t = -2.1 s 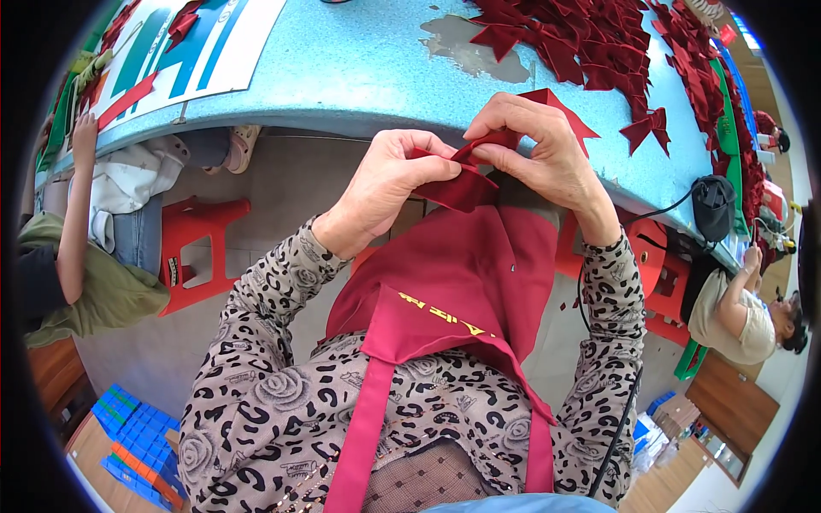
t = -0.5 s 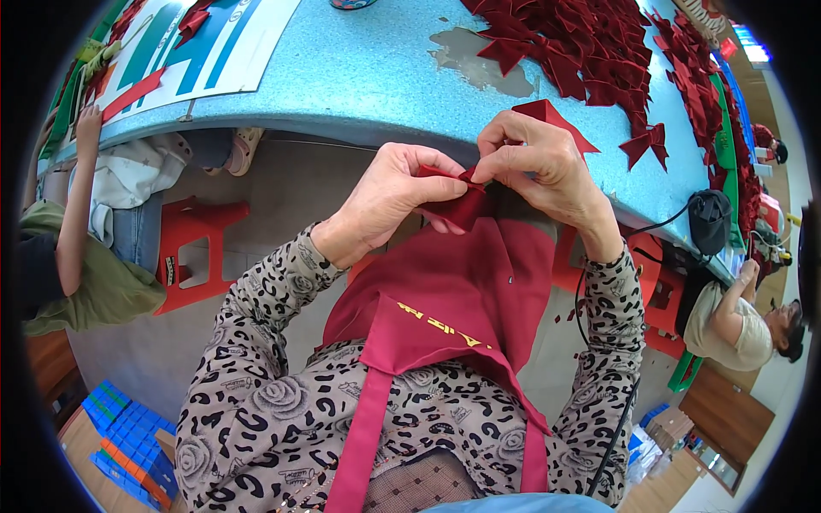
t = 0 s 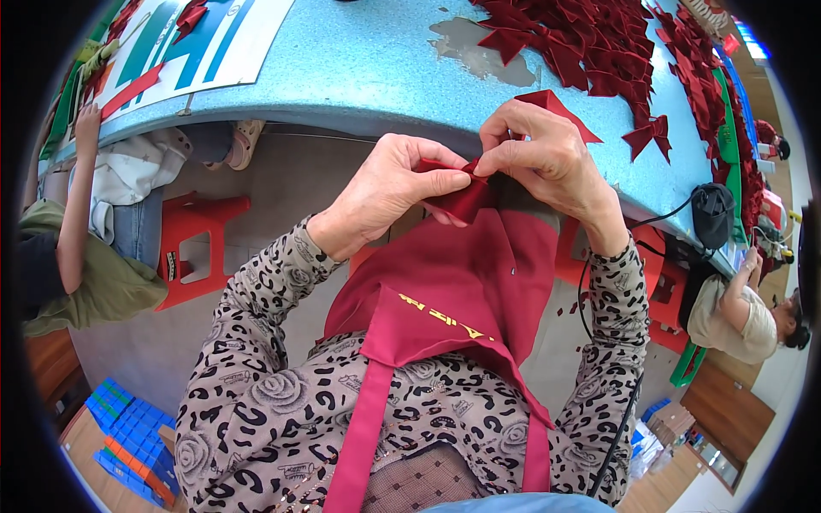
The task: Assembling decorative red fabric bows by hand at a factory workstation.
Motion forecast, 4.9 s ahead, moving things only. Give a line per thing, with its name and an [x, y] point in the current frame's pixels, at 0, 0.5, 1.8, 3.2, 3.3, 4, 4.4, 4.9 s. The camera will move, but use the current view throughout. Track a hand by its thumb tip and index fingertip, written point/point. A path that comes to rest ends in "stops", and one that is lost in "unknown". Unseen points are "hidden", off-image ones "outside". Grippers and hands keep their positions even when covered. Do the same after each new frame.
dark red velvet ribbon: [463, 195] [477, 189] [492, 145] [536, 159] [535, 159] [525, 152] [509, 155] [502, 165]
left hand: [466, 176]/[472, 175] [477, 174]/[483, 174] [480, 144]/[483, 146] [511, 156]/[509, 164] [511, 155]/[509, 163] [502, 150]/[501, 159] [495, 152]/[495, 159] [502, 158]/[499, 162]
right hand: [500, 164]/[490, 164] [506, 165]/[498, 163] [538, 121]/[539, 111] [605, 143]/[605, 127] [601, 144]/[601, 129] [592, 143]/[597, 133] [555, 125]/[555, 120] [529, 143]/[525, 133]

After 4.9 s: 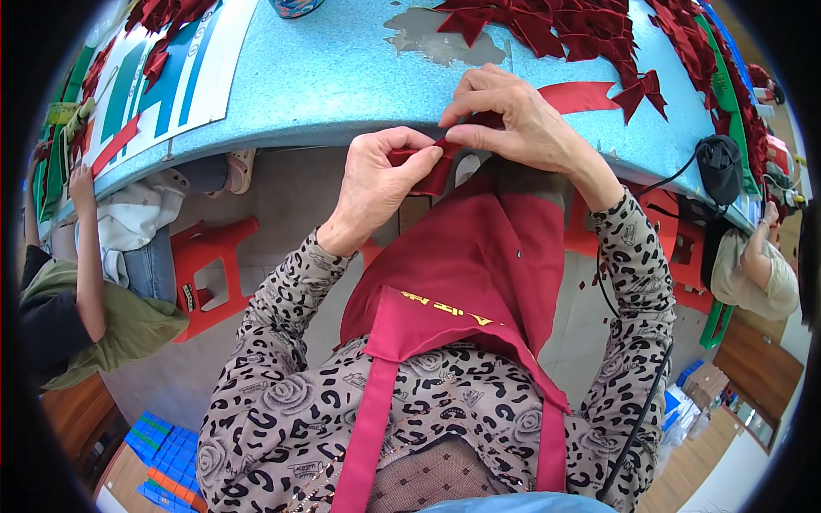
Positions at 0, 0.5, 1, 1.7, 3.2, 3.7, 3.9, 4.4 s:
dark red velvet ribbon: [443, 156] [451, 162] [463, 159] [448, 159] [484, 173] [518, 236] [522, 240] [524, 241]
left hand: [439, 151]/[441, 154] [449, 153]/[451, 154] [462, 145]/[462, 144] [442, 154]/[445, 145] [484, 152]/[479, 148] [522, 224]/[518, 218] [520, 237]/[517, 224] [520, 241]/[518, 228]
right hand: [467, 128]/[461, 120] [462, 144]/[468, 134] [474, 132]/[479, 126] [459, 133]/[465, 126] [496, 153]/[502, 150] [530, 222]/[532, 220] [530, 226]/[531, 223] [532, 229]/[533, 226]

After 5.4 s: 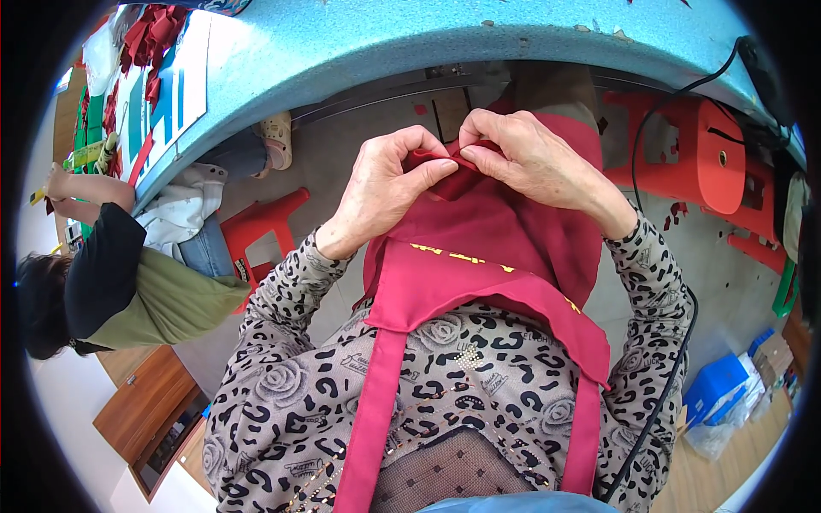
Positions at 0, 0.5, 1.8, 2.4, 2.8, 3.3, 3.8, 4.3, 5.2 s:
dark red velvet ribbon: [457, 167] [452, 172] [432, 173] [390, 163] [332, 162] [301, 169] [310, 161] [313, 144] outside
left hand: [449, 166]/[441, 167] [441, 169]/[431, 164] [422, 157]/[423, 155] [392, 151]/[386, 151] [335, 146]/[336, 149] [296, 143]/[300, 143] [295, 130]/[309, 129] [297, 124]/[311, 114] outside
right hand: [470, 151]/[480, 150] [456, 143]/[472, 151] [437, 147]/[451, 153] [399, 139]/[405, 130] [347, 140]/[335, 134] [304, 139]/[281, 141] [326, 124]/[305, 127] [322, 114]/[297, 111] [298, 0]/outside

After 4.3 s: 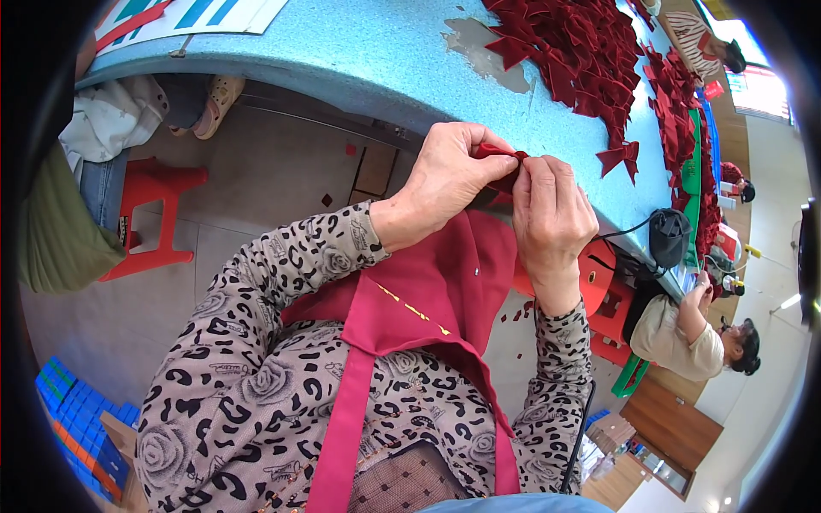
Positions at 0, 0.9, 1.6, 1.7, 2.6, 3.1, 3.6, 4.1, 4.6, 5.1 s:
dark red velvet ribbon: [508, 177] [608, 127] [708, 154] [708, 159] [719, 183] [707, 203] [693, 201] [665, 182] [663, 187] [656, 187]
left hand: [513, 159]/[515, 159] [607, 122]/[605, 120] [708, 141]/[698, 123] [706, 142]/[697, 125] [737, 156]/[731, 138] [728, 190]/[728, 174] [699, 195]/[700, 182] [682, 163]/[679, 155] [677, 161]/[674, 155] [666, 166]/[667, 162]
right hand: [529, 167]/[532, 158] [610, 145]/[629, 132] [684, 185]/[715, 169] [687, 193]/[718, 181] [668, 236]/[696, 241] [678, 222]/[681, 200] [679, 207]/[682, 184] [640, 206]/[638, 182] [632, 216]/[633, 193] [630, 210]/[629, 190]

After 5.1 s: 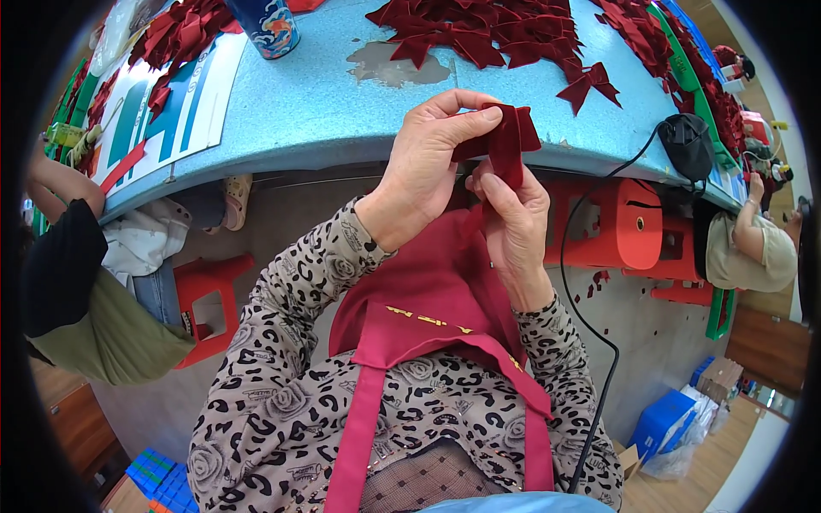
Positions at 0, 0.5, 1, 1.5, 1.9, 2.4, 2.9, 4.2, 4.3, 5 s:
dark red velvet ribbon: [505, 139] [498, 143] [489, 144] [494, 161] [493, 161] [495, 150] [541, 134] [523, 151] [524, 151] [550, 148]
left hand: [491, 113]/[499, 106] [482, 118]/[491, 112] [473, 110]/[482, 106] unknown
right hand: [487, 180]/[486, 158] [475, 185]/[484, 162] [465, 207]/[468, 185] [484, 223]/[474, 212] [468, 224]/[479, 213] [484, 217]/[499, 199] [524, 176]/[549, 174] [520, 192]/[519, 196] [520, 191]/[519, 196] [551, 187]/[549, 185]

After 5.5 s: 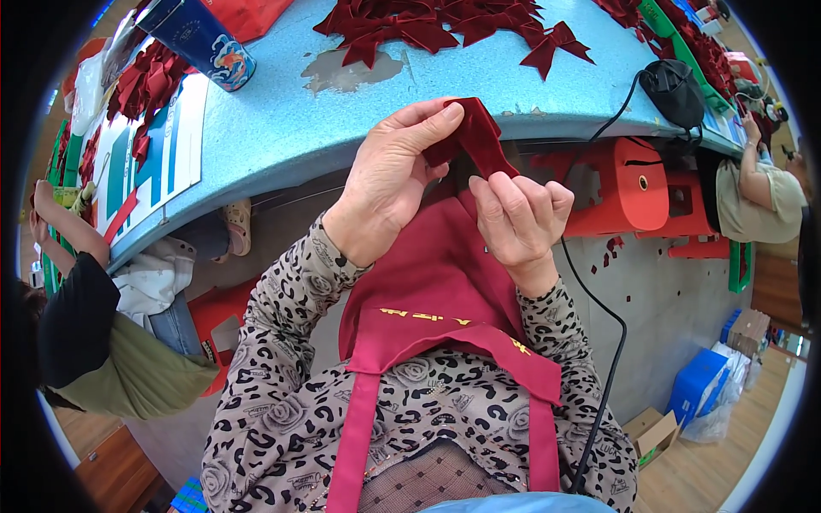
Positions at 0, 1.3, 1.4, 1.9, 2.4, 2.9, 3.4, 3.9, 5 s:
dark red velvet ribbon: [476, 137] [485, 141] [485, 142] [486, 139] [499, 138] [513, 149] [527, 208] [517, 216] [526, 230]
left hand: [454, 108]/[457, 102] [472, 115]/[475, 109] [472, 116]/[475, 111] [469, 116]/[477, 113] [483, 111]/[491, 110] [505, 117]/[516, 119] [536, 185]/[542, 188] [523, 194]/[531, 195] [509, 238]/[513, 235]
right hand: [484, 184]/[479, 180] [489, 185]/[479, 175] [487, 187]/[478, 179] [483, 184]/[482, 180] [498, 181]/[498, 178] [549, 166]/[544, 155] [515, 210]/[491, 215] [515, 208]/[498, 212] [550, 212]/[551, 210]

